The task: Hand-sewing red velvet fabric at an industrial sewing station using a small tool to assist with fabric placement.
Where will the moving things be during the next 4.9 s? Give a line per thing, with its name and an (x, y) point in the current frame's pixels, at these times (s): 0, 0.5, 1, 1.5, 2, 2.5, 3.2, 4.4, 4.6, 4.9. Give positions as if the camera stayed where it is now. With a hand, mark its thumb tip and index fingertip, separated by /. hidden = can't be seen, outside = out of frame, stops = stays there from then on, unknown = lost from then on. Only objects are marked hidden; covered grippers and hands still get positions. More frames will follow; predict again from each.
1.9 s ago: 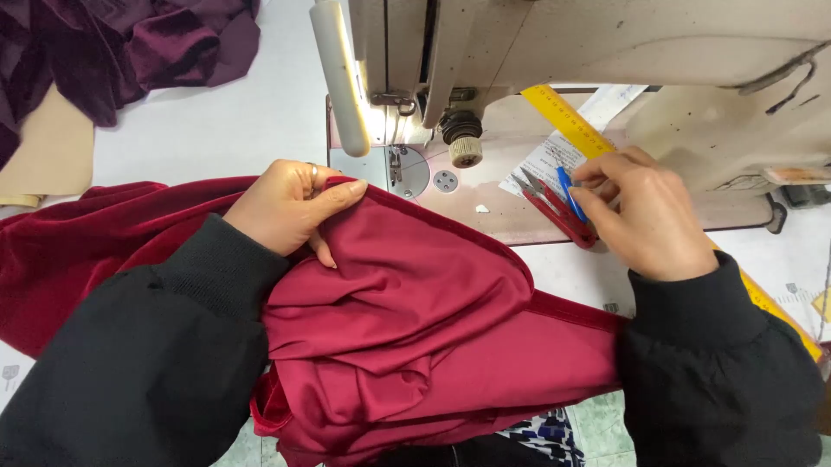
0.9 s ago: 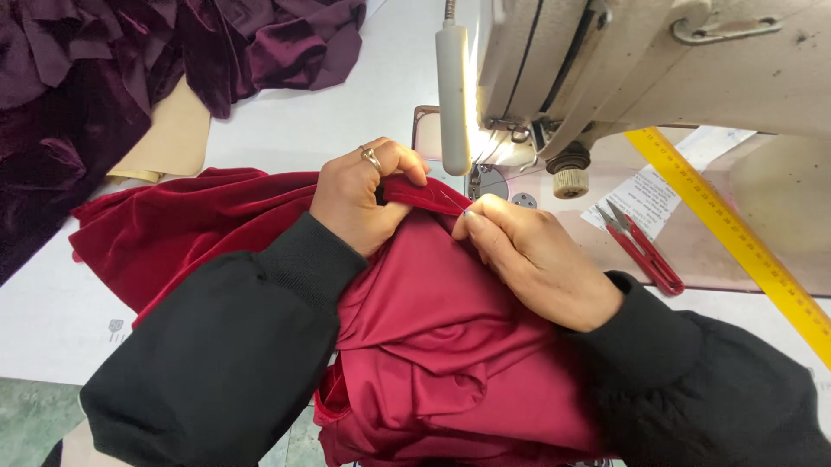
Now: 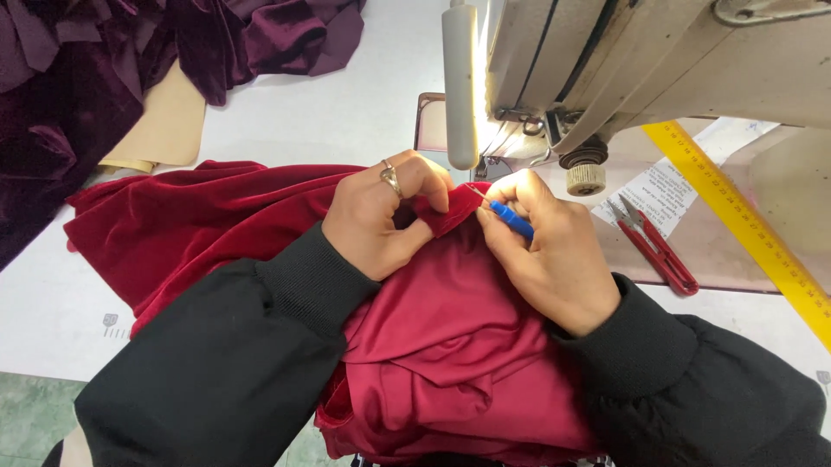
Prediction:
blue-handled seam ripper: (508, 217) (472, 223) (495, 238) (491, 239) (491, 234) (484, 209) (483, 212) (516, 242) (505, 234) hidden
left hand: (425, 214)/(439, 209) (431, 195)/(427, 200) (423, 200)/(424, 200) (430, 199)/(426, 200) (434, 202)/(436, 200) (460, 211)/(436, 211) (447, 204)/(436, 216) (446, 209)/(446, 217) (446, 213)/(439, 221) (455, 207)/(439, 203)
right hand: (481, 215)/(497, 210) (480, 230)/(474, 222) (475, 237)/(474, 230) (473, 240)/(469, 228) (472, 236)/(471, 222) (494, 211)/(486, 211) (490, 215)/(484, 213) (482, 222)/(482, 205) (478, 224)/(455, 192) (487, 212)/(467, 200)

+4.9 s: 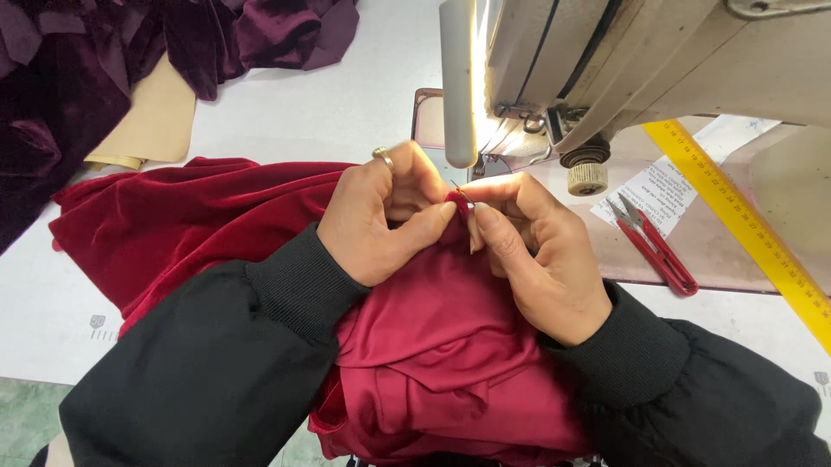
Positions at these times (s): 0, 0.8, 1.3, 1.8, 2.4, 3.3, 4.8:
blue-handled seam ripper: hidden hidden hidden (507, 220) (512, 215) (496, 245) (495, 244)
left hand: (451, 207)/(434, 203) (450, 225)/(448, 232) (457, 235)/(453, 247) (438, 199)/(446, 199) (426, 205)/(444, 190) (434, 196)/(409, 209) (438, 204)/(415, 212)
right hand: (483, 213)/(463, 200) (487, 212)/(464, 203) (484, 204)/(479, 222) (467, 213)/(470, 196) (474, 205)/(466, 192) (458, 228)/(452, 192) (456, 226)/(448, 204)

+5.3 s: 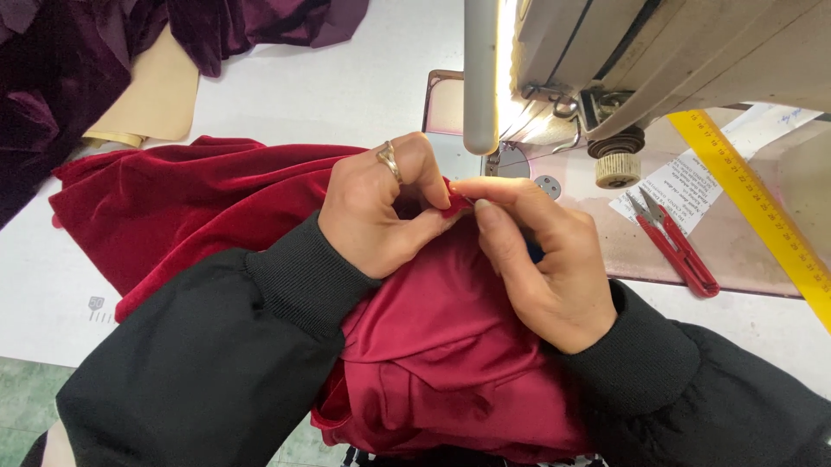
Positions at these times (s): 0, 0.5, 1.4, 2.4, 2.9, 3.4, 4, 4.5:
red velvet garment: (390, 289) (391, 290) (399, 310) (392, 310) stops
blue-handled seam ripper: (525, 241) (578, 236) (661, 229) (548, 280) (545, 279) stops
left hand: (459, 199)/(437, 207) (479, 208)/(457, 210) (461, 211)/(466, 212) (453, 213)/(452, 228) (455, 217)/(452, 228) (453, 221)/(453, 226) (456, 223)/(450, 228) (458, 214)/(452, 225)
right hand: (487, 207)/(455, 188) (525, 204)/(488, 196) (614, 211)/(611, 206) (504, 247)/(480, 212) (501, 246)/(479, 211) stops

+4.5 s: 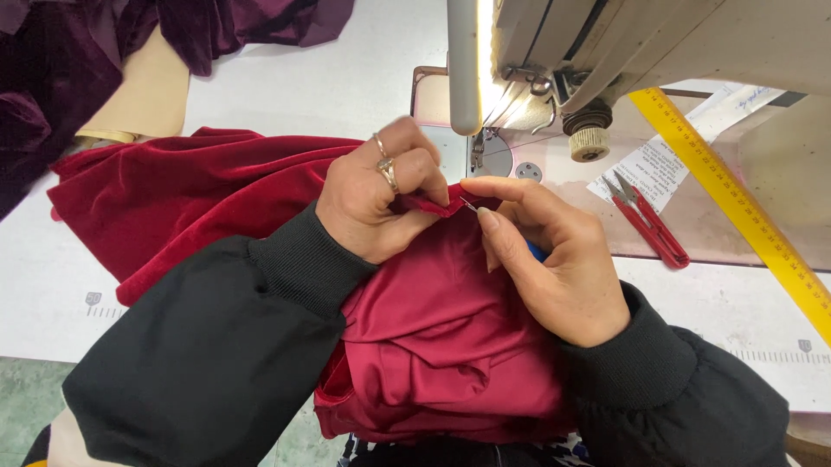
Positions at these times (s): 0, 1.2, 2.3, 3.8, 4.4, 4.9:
blue-handled seam ripper: (526, 244) (527, 245) (525, 246) hidden hidden (508, 230)
left hand: (448, 191)/(443, 200) (449, 197)/(441, 209) (458, 197)/(441, 210) (459, 201)/(439, 214) (468, 203)/(448, 218) (480, 191)/(436, 189)
right hand: (485, 215)/(464, 187) (487, 214)/(462, 184) (483, 217)/(460, 187) (481, 205)/(456, 194) (490, 172)/(489, 204) (442, 239)/(454, 225)

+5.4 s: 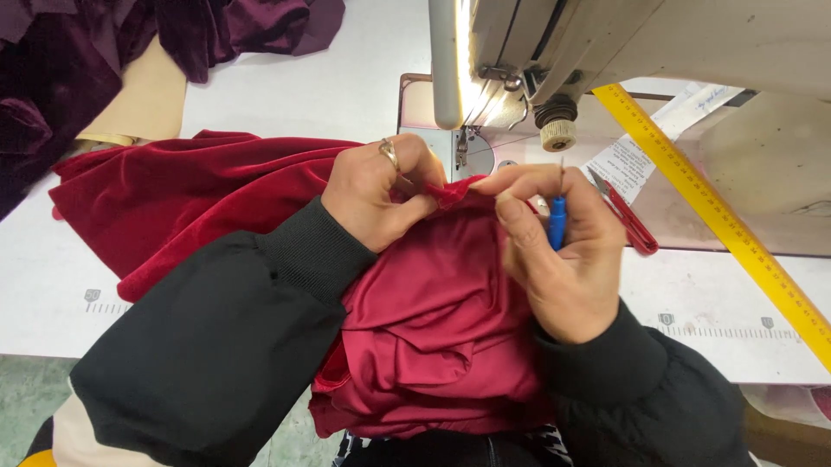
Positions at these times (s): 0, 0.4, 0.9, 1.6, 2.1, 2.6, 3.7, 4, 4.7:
blue-handled seam ripper: (557, 218) (632, 229) (528, 213) (645, 219) (520, 205) (507, 191) (487, 204) (484, 206) (527, 209)
left hand: (442, 191)/(437, 192) (445, 193)/(431, 195) (459, 195)/(456, 211) (437, 171)/(405, 208) (428, 178)/(432, 198) (431, 191)/(439, 202) (436, 187)/(452, 190) (439, 190)/(454, 195) (423, 173)/(435, 188)
right hand: (506, 196)/(512, 204) (581, 211)/(588, 222) (470, 207)/(476, 181) (592, 187)/(598, 201) (478, 196)/(480, 199) (472, 180)/(472, 187) (459, 185)/(455, 185) (461, 189)/(452, 186) (491, 192)/(488, 200)

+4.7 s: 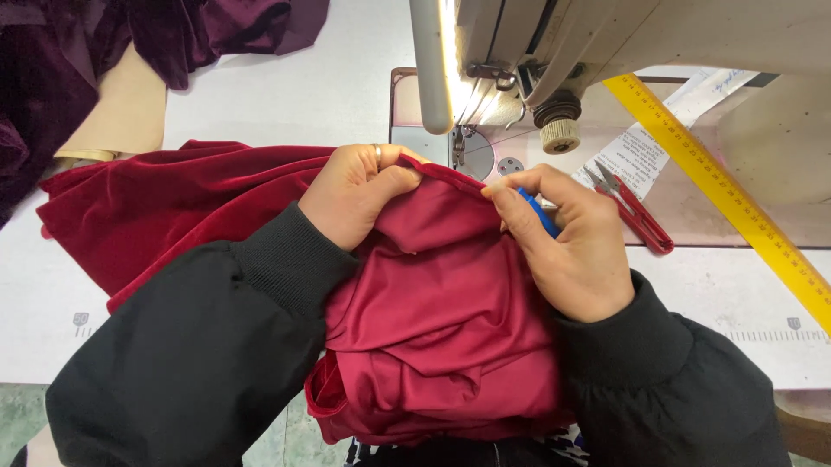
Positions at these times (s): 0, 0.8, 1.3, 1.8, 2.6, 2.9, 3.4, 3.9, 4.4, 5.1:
blue-handled seam ripper: (535, 210) (525, 218) (511, 225) (520, 215) (504, 208) (504, 206) (502, 213) (516, 205) (521, 203) (499, 233)
left hand: (421, 174)/(435, 189) (438, 190)/(451, 186) (425, 183)/(440, 176) (436, 168)/(426, 175) (427, 190)/(426, 189) (432, 197)/(441, 199) (420, 178)/(427, 186) (408, 180)/(420, 190) (423, 183)/(420, 184) (413, 183)/(405, 202)
right hand: (496, 194)/(492, 202) (487, 179)/(487, 183) (474, 196)/(472, 197) (484, 181)/(480, 180) (470, 198)/(468, 204) (472, 194)/(467, 199) (462, 206)/(461, 191) (482, 193)/(477, 204) (485, 187)/(484, 185) (461, 208)/(451, 181)

